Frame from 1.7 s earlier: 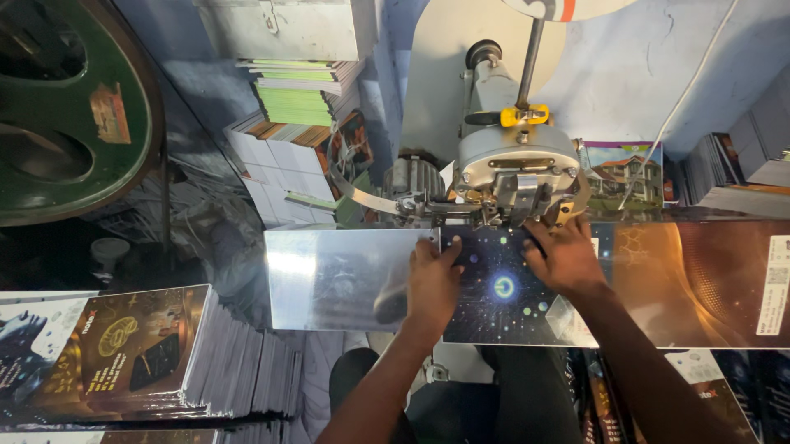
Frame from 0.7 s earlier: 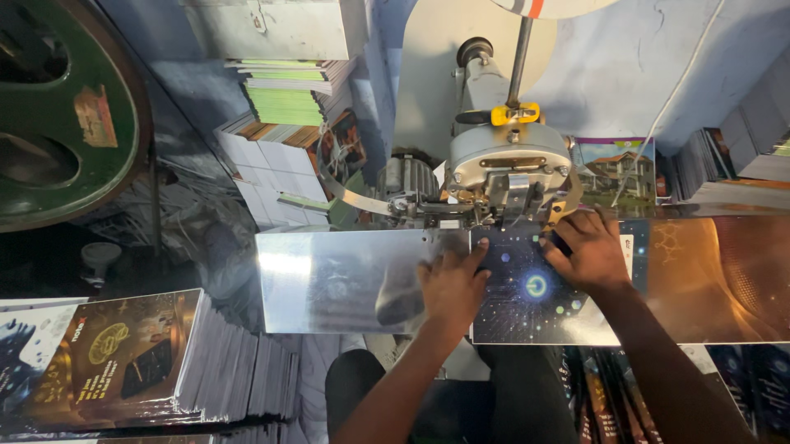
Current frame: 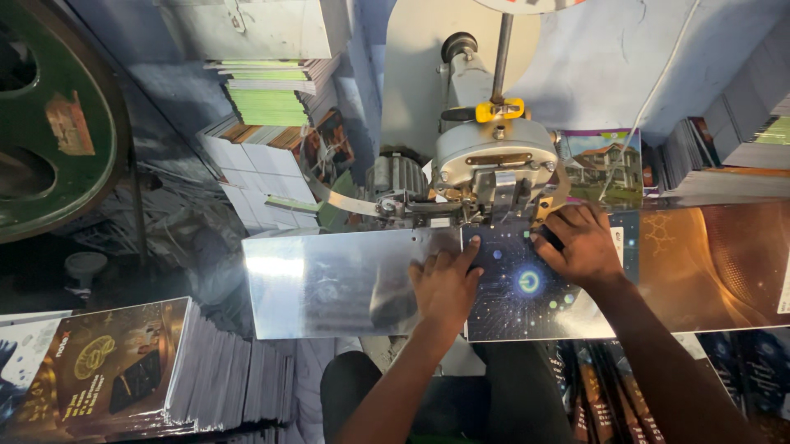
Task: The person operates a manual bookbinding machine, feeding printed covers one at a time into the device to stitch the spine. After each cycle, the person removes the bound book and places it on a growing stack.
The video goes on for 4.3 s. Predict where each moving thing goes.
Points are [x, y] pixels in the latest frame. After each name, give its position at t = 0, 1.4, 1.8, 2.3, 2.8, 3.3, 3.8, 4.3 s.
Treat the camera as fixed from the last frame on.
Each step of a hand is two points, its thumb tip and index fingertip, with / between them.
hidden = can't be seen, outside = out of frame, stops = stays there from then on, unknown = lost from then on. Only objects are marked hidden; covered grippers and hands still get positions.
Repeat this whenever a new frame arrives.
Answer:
blue and brown printed book: [641, 273] [654, 265] [680, 269] [738, 299] outside [748, 349] [734, 391] [734, 391]
left hand: [479, 273]/[476, 241] [481, 275]/[467, 234] [477, 276]/[462, 247] [479, 277]/[461, 249] [478, 276]/[465, 250] stops
right hand: [537, 244]/[546, 222] [629, 251]/[618, 210] [660, 245]/[656, 213] [757, 286]/[771, 267] outside [705, 333]/[725, 326] [648, 288]/[675, 254] [532, 274]/[532, 236]

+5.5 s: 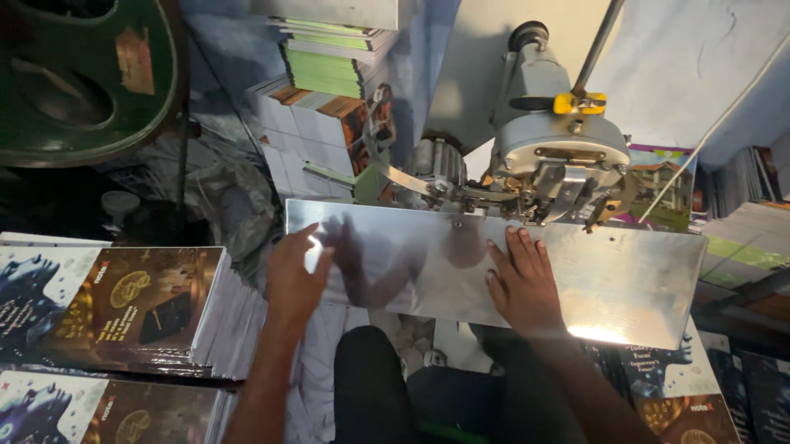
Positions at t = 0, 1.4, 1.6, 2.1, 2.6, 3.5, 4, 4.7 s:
blue and brown printed book: [72, 302] [68, 310] [72, 315] [76, 314] [52, 324] [128, 330] [198, 310] [207, 308]
left hand: [329, 251]/[317, 226] [196, 353]/[184, 325] [206, 358]/[191, 330] [190, 358]/[178, 334] [170, 338]/[156, 326] [287, 363]/[272, 334] [289, 256]/[276, 221] [297, 251]/[287, 235]
right hand: [490, 275]/[491, 244] [489, 278]/[490, 243] [479, 280]/[488, 244] [362, 329]/[353, 301] [252, 323]/[264, 302] [283, 294]/[279, 281] [339, 288]/[328, 263] [342, 292]/[333, 261]

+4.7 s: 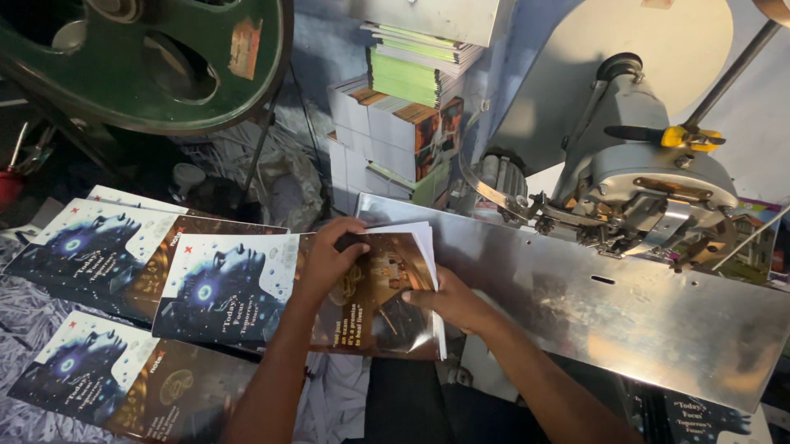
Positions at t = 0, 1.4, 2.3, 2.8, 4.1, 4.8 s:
blue and brown printed book: [296, 291] [336, 295] [350, 296] [340, 283] [297, 289] [241, 229]
left hand: [365, 249]/[359, 232] [350, 248]/[330, 237] [199, 252]/[186, 246] [141, 303]/[165, 287] [73, 238]/[55, 209] outside
right hand: [407, 298]/[398, 264] [495, 323]/[485, 307] [520, 326]/[510, 321] [510, 312]/[501, 308] [532, 300]/[512, 314] [454, 287]/[436, 282]

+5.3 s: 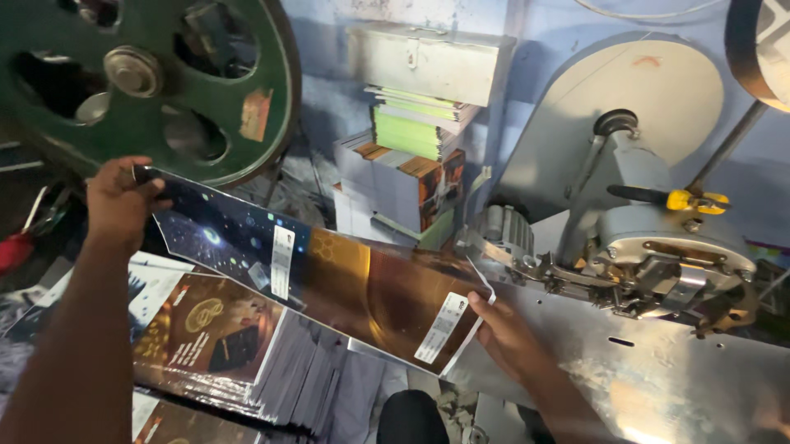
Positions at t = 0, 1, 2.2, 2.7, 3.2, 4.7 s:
blue and brown printed book: [309, 271] [398, 310] [463, 325] [467, 329] [465, 331] [521, 344]
left hand: [160, 185]/[149, 164] [286, 239]/[289, 217] [344, 255]/[347, 233] [347, 256]/[350, 235] [346, 256]/[345, 232] [392, 267]/[390, 244]
right hand: [477, 297]/[454, 293] [552, 312]/[564, 336] [630, 330]/[683, 300] [640, 343]/[654, 309] [636, 344]/[651, 311] [709, 360]/[724, 321]

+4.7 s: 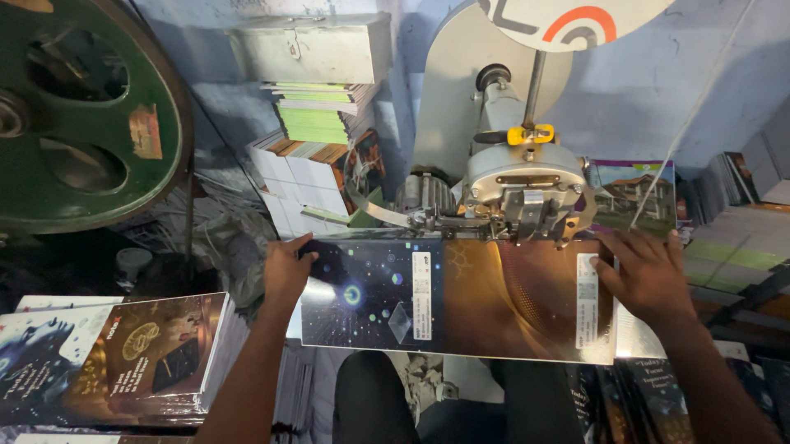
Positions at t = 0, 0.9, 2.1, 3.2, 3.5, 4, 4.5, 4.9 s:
blue and brown printed book: [444, 297] [472, 301] [500, 300] [535, 300] [553, 301] [575, 302] [597, 304] [604, 303]
left hand: [315, 257]/[308, 235] [337, 260]/[322, 245] [360, 268]/[356, 253] [392, 271]/[391, 254] [405, 273]/[405, 256] [424, 278]/[426, 258] [441, 281]/[445, 260] [446, 279]/[452, 259]
right hand: [598, 269]/[605, 232] [519, 266]/[532, 237] [536, 263]/[557, 238] [534, 269]/[554, 233] [523, 269]/[536, 239] [531, 269]/[545, 238] [553, 269]/[569, 238] [561, 273]/[579, 241]

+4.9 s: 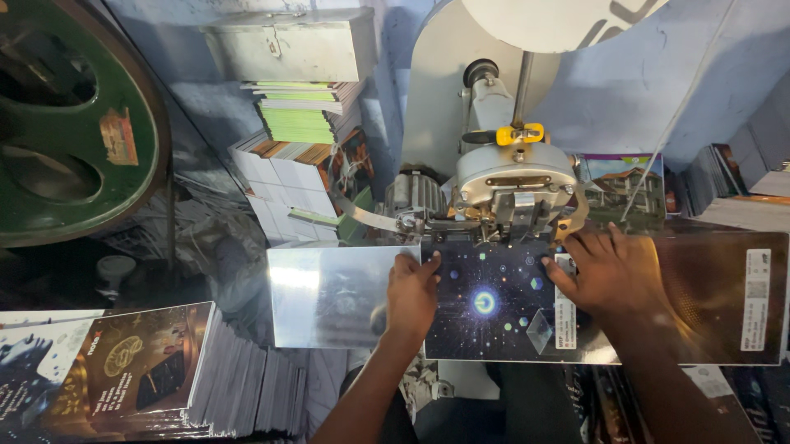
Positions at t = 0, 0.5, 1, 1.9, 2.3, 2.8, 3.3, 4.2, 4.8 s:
blue and brown printed book: [592, 298] [598, 298] [598, 299] [614, 299] [633, 299] [646, 299] [654, 299] stops
left hand: [434, 278]/[439, 257] [439, 277]/[443, 256] [440, 279]/[445, 259] [453, 277]/[457, 258] [471, 278]/[474, 259] [480, 279]/[487, 259] [490, 279]/[493, 259] stops
right hand: [550, 269]/[567, 236] [552, 265]/[566, 235] [551, 266]/[564, 237] [504, 265]/[523, 237] [524, 262]/[543, 230] [538, 266]/[548, 241] [544, 265]/[551, 237] [555, 271]/[563, 240] [642, 287]/[623, 227]

